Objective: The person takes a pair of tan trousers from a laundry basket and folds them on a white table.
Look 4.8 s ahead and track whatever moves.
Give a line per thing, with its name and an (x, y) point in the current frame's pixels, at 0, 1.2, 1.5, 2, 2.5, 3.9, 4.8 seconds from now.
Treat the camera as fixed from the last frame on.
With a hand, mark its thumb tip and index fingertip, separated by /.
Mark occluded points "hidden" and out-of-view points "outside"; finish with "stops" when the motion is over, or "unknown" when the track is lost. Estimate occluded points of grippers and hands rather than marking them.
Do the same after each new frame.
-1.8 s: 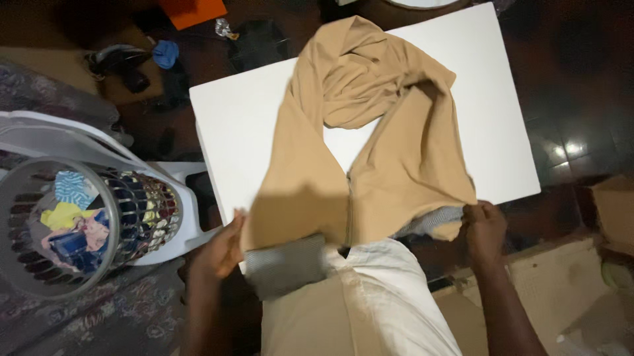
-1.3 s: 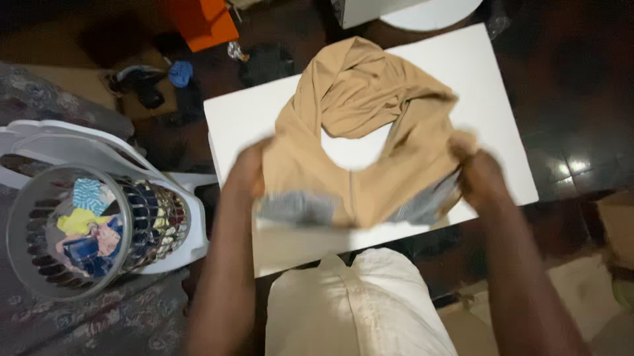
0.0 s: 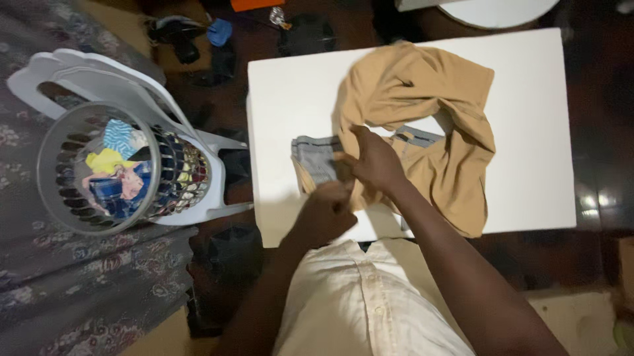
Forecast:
tan trousers: (411, 133) (415, 145) (409, 156) (431, 152) (424, 160) (421, 108) (385, 155)
left hand: (352, 209)/(341, 210) (401, 215)/(402, 184) (367, 240)/(368, 227) (323, 194)/(318, 183) (290, 161)/(285, 149) (268, 114)/(259, 118) (281, 169)/(269, 175)
right hand: (334, 152)/(353, 124) (411, 174)/(449, 127) (398, 169)/(423, 155) outside/(631, 85) (620, 148)/(630, 145) (592, 139)/(588, 136) (465, 207)/(468, 209)

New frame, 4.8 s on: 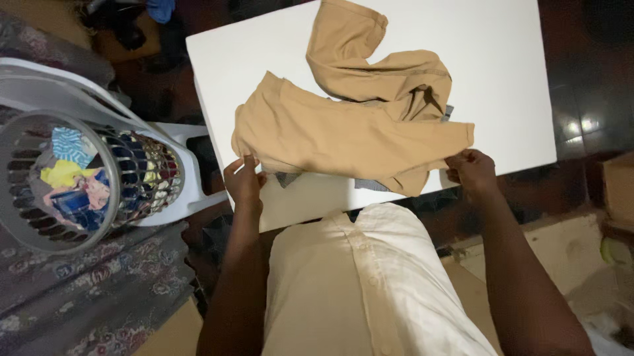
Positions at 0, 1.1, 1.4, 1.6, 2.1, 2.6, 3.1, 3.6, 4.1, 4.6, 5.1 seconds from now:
tan trousers: (357, 119) (359, 116) (355, 112) (345, 117) (352, 105) (360, 103) (360, 117) (362, 121) (354, 115) (350, 123) (354, 119)
left hand: (249, 155)/(240, 163) (238, 152)/(239, 152) (222, 153)/(232, 146) (201, 153)/(215, 147) (336, 138)/(329, 116) (347, 156)/(334, 96) (350, 150)/(325, 102) (323, 132)/(282, 101) (250, 111)/(231, 119) (247, 86)/(239, 91) (292, 117)/(267, 92)
right hand: (447, 157)/(451, 158) (459, 161)/(480, 158) (455, 164)/(461, 168) (454, 174)/(455, 180) (438, 174)/(448, 162) (445, 132)/(452, 126) (464, 130)/(462, 135) (471, 121)/(464, 130) (455, 129)/(455, 141) (457, 137)/(453, 145) (447, 160)/(461, 155)

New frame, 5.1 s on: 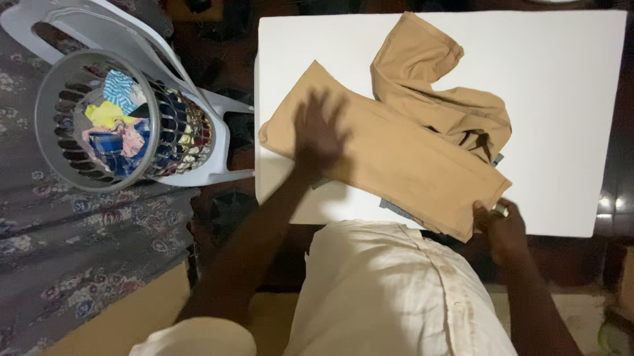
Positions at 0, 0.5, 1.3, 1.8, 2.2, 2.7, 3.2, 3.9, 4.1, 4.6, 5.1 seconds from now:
tan trousers: (401, 138) (409, 139) (400, 139) (384, 136) (395, 130) (388, 123) (385, 126) (392, 130) (390, 126) (388, 136) (414, 137)
left hand: (343, 120)/(326, 89) (310, 129)/(298, 102) (389, 194)/(386, 141) (346, 150)/(319, 128) (231, 102)/(216, 73) (347, 167)/(354, 132) (369, 153)/(369, 134) (338, 161)/(293, 104) (338, 158)/(291, 102) (338, 129)/(346, 98) (361, 164)/(360, 132)
right hand: (481, 203)/(494, 201) (483, 204)/(487, 205) (475, 214)/(475, 200) (400, 198)/(396, 173) (419, 205)/(429, 178) (414, 202)/(423, 173) (410, 200)/(414, 179) (420, 207)/(427, 184) (417, 202)/(423, 181) (463, 125)/(488, 92) (556, 159)/(558, 168)

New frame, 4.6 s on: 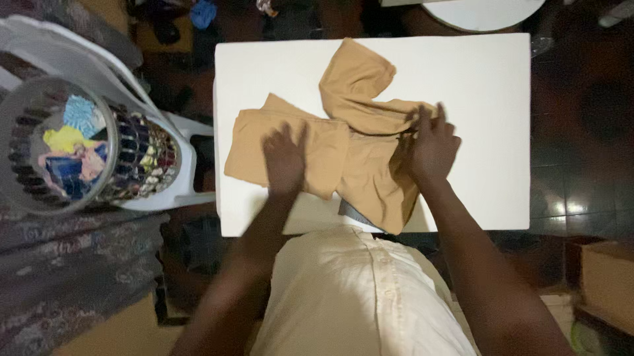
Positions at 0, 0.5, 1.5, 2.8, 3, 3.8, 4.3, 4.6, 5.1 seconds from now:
tan trousers: (342, 148) (370, 148) (425, 154) (365, 162) (345, 163) (330, 157) (333, 157) (347, 151) (351, 153)
left hand: (297, 144)/(301, 114) (320, 175)/(317, 145) (406, 207)/(400, 200) (300, 162)/(287, 156) (245, 155)/(230, 147) (267, 139)/(262, 128) (409, 131)/(397, 123) (414, 114)/(402, 122) (422, 105)/(407, 118)
right hand: (407, 136)/(425, 106) (497, 164)/(500, 173) (550, 102)/(552, 95) (422, 185)/(426, 160) (427, 178)/(444, 154) (425, 199)/(444, 191) (419, 186)/(424, 167) (431, 192)/(420, 175) (434, 191)/(430, 183)

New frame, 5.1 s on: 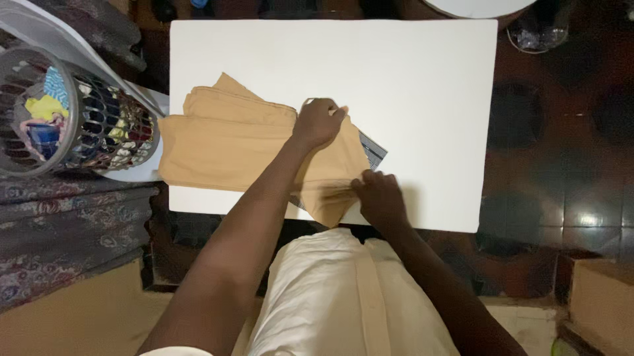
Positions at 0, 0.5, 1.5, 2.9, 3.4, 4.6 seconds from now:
tan trousers: (272, 148) (241, 139) (264, 139) (201, 157) (214, 214) (33, 168)
left hand: (345, 105)/(334, 116) (347, 152)/(335, 128) (184, 221)/(179, 217) (137, 153)/(141, 143) (135, 143)/(145, 120) outside
right hand: (361, 194)/(358, 186) (385, 168)/(389, 163) (325, 153)/(337, 155) (228, 157)/(238, 121) (212, 153)/(211, 123) (87, 92)/(113, 77)

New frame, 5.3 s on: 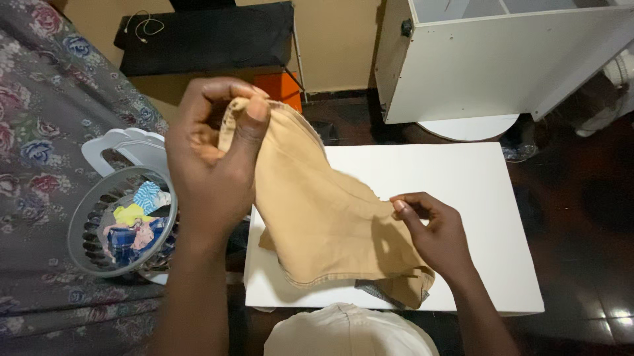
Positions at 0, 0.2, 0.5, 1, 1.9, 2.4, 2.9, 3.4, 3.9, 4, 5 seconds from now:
tan trousers: (332, 222) (336, 233) (337, 243) (310, 230) (321, 232) (318, 222) (299, 224) (354, 245) (314, 224) (305, 219) (340, 195)
left hand: (265, 101)/(256, 104) (291, 140)/(285, 134) (319, 178)/(320, 165) (240, 99)/(227, 92) (293, 103)/(284, 88) (279, 81)/(274, 76) (193, 58)/(185, 37) (368, 204)/(350, 197) (307, 129)/(308, 119) (288, 112)/(289, 105) (165, 83)/(153, 87)
right hand: (398, 207)/(393, 202) (385, 214)/(377, 215) (360, 196)/(349, 164) (342, 213)/(347, 225) (318, 164)/(322, 160) (332, 198)/(331, 199) (362, 211)/(357, 215) (363, 199)/(359, 188) (352, 212)/(347, 210) (353, 214)/(347, 211) (430, 233)/(429, 228)

